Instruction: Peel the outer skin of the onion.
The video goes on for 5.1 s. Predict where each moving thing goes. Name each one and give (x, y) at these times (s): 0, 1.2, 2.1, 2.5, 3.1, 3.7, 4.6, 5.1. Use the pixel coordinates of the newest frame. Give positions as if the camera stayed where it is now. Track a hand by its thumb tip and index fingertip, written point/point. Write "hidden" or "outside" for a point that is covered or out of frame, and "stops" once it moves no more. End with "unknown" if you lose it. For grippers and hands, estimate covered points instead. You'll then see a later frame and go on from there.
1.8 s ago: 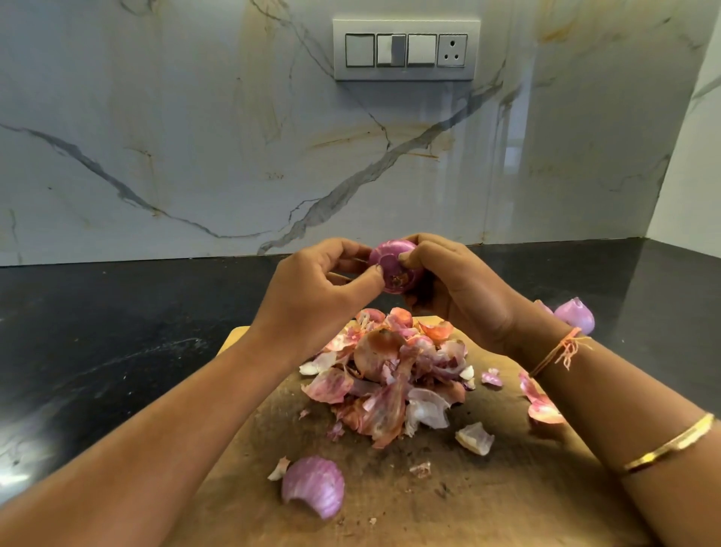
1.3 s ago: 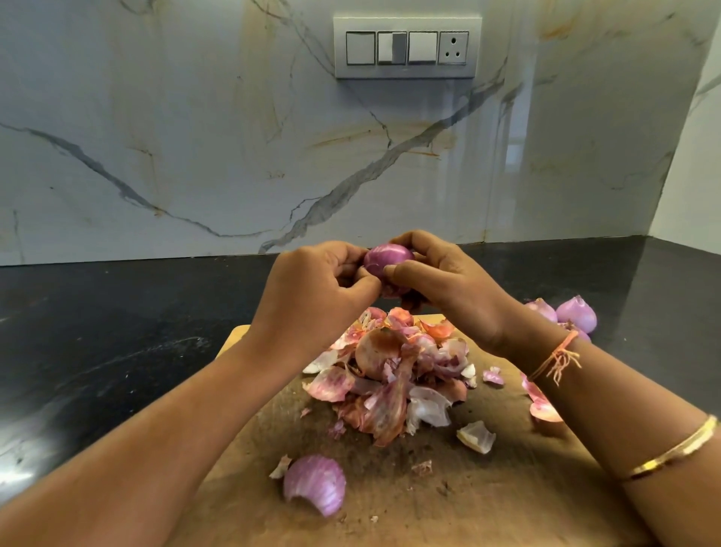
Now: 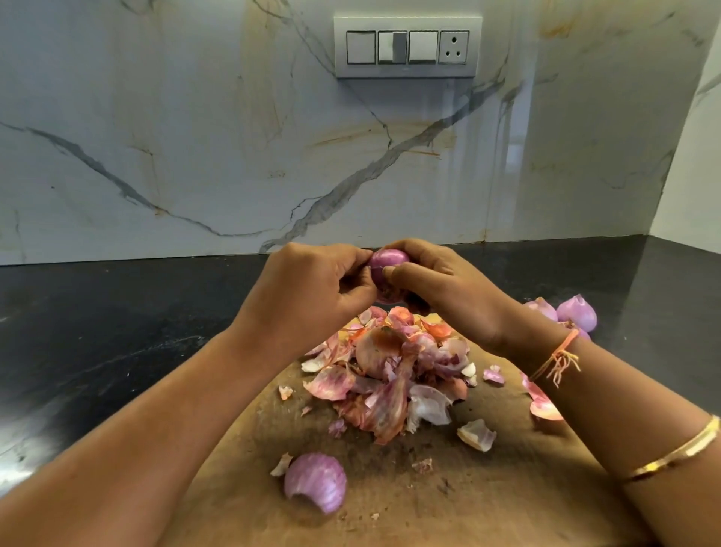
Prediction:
left hand: (383, 267)/(381, 257) (377, 269)/(383, 249) (357, 254)/(369, 236) (379, 271)/(383, 245) (357, 254)/(367, 253) (377, 269)/(383, 230) (367, 264)/(377, 254) (371, 263)/(378, 242)
right hand: (379, 264)/(365, 261) (370, 276)/(368, 257) (377, 279)/(367, 251) (384, 283)/(366, 246) (373, 286)/(358, 254) (389, 293)/(370, 232) (371, 286)/(364, 231) (376, 284)/(369, 228)

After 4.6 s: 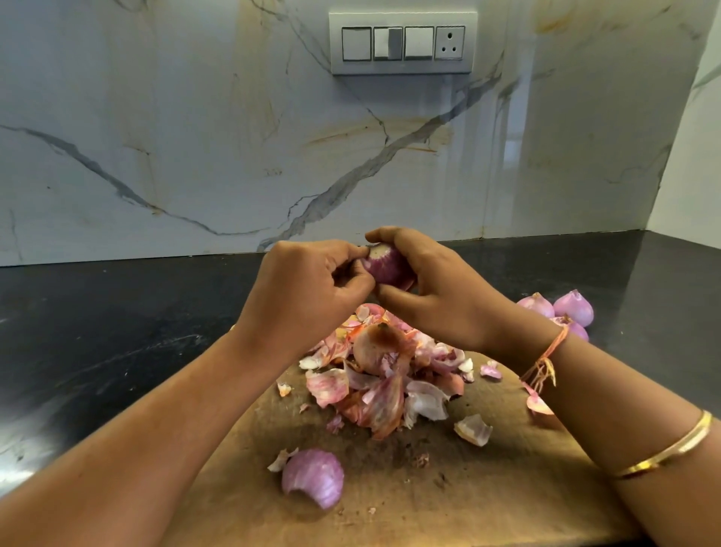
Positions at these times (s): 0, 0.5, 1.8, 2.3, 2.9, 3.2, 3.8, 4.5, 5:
small red onion: (388, 266) (389, 259) (384, 262) (384, 270) (384, 261) (388, 261) (388, 262) (408, 257) (399, 262)
left hand: (363, 260)/(373, 250) (367, 259)/(374, 238) (347, 252)/(372, 246) (365, 261)/(374, 263) (353, 250)/(374, 248) (375, 269)/(385, 254) (351, 256)/(370, 258) (320, 259)/(341, 271) (378, 281)/(369, 307)
right hand: (367, 282)/(360, 228) (372, 281)/(365, 225) (373, 287)/(359, 228) (371, 294)/(354, 233) (371, 289)/(363, 234) (367, 288)/(368, 234) (368, 286)/(371, 236) (401, 242)/(388, 246) (399, 234)/(379, 253)

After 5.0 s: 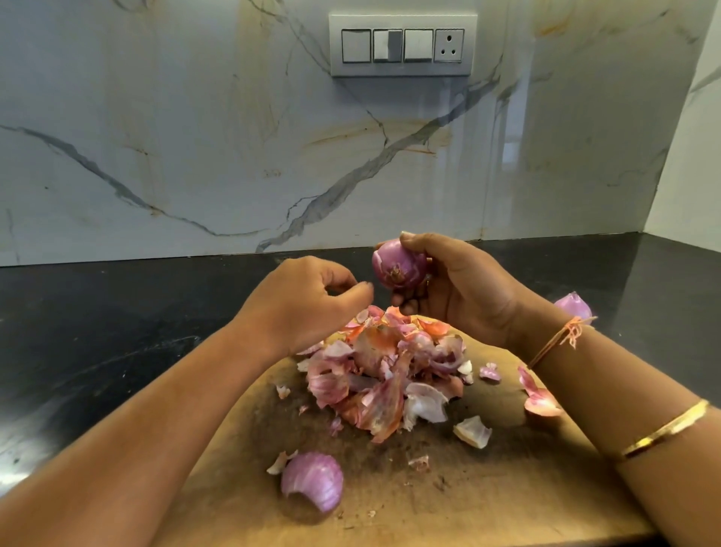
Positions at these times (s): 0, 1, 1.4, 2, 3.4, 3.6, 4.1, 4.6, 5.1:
small red onion: (399, 264) (390, 268) (395, 266) (404, 264) (384, 274) (394, 273) (406, 265) (400, 269) (395, 275)
left hand: (377, 283)/(369, 309) (352, 256)/(363, 264) (361, 260)/(364, 278) (355, 276)/(337, 312) (350, 268)/(355, 284) (353, 266)/(365, 278) (349, 278)/(354, 287) (377, 257)/(377, 242) (373, 272)/(381, 257)
right hand: (398, 236)/(378, 255) (388, 238)/(355, 263) (384, 234)/(364, 252) (399, 232)/(385, 253) (373, 246)/(356, 270) (387, 245)/(369, 269) (405, 241)/(378, 262) (402, 254)/(375, 264) (391, 263)/(374, 269)

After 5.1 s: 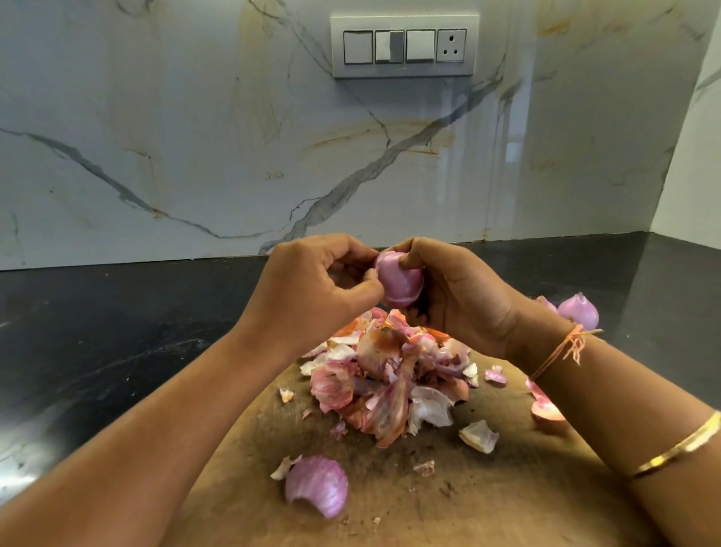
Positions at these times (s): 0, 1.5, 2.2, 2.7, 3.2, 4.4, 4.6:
small red onion: (399, 277) (422, 289) (378, 272) (382, 272) (377, 278) (384, 262) (384, 265)
left hand: (376, 274)/(385, 259) (349, 248)/(359, 257) (351, 260)/(362, 269) (368, 267)/(367, 251) (354, 255)/(362, 254) (370, 260)/(374, 239) (362, 257)/(368, 236)
right hand: (395, 265)/(377, 271) (412, 259)/(391, 297) (387, 275)/(368, 250) (367, 291)/(359, 244) (358, 307)/(358, 262) (368, 281)/(365, 240) (366, 284)/(363, 246)

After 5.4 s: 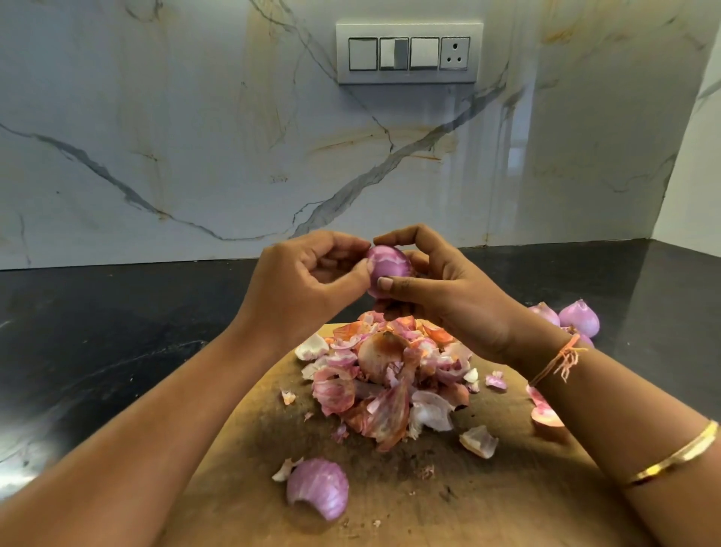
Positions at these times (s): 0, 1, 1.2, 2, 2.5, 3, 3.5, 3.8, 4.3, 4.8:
small red onion: (388, 270) (383, 266) (387, 266) (382, 277) (382, 281) (374, 279) (388, 262) (388, 270) (383, 282) (382, 284)
left hand: (372, 259)/(375, 245) (348, 260)/(354, 251) (358, 287)/(367, 288) (367, 273)/(370, 246) (362, 270)/(370, 258) (355, 235)/(360, 255) (344, 262)/(346, 293) (361, 287)/(365, 312) (362, 273)/(369, 263) (350, 260)/(360, 257)
right hand: (375, 286)/(371, 249) (383, 287)/(367, 239) (381, 279)/(369, 239) (362, 297)/(360, 259) (361, 301)/(365, 269) (360, 298)/(364, 259) (384, 265)/(382, 232) (381, 271)/(379, 236) (371, 289)/(370, 261) (370, 284)/(366, 257)

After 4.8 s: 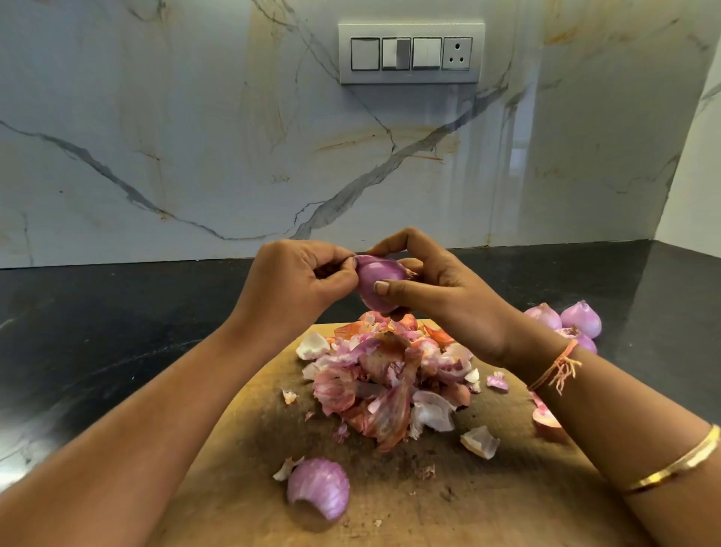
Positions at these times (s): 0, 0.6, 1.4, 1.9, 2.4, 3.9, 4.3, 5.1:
small red onion: (383, 284) (395, 296) (384, 279) (392, 278) (385, 282) (382, 281) (381, 281) (376, 276)
left hand: (352, 260)/(361, 257) (346, 248)/(358, 245) (349, 268)/(365, 255) (373, 272)/(375, 261) (365, 258)/(369, 256) (363, 279)/(366, 275) (361, 271)/(365, 276) (342, 257)/(350, 281)
right hand: (372, 283)/(367, 257) (391, 277)/(375, 274) (372, 304)/(370, 240) (368, 298)/(371, 257) (362, 308)/(373, 269) (364, 301)/(365, 264) (364, 300)/(367, 267) (365, 299)/(362, 253)

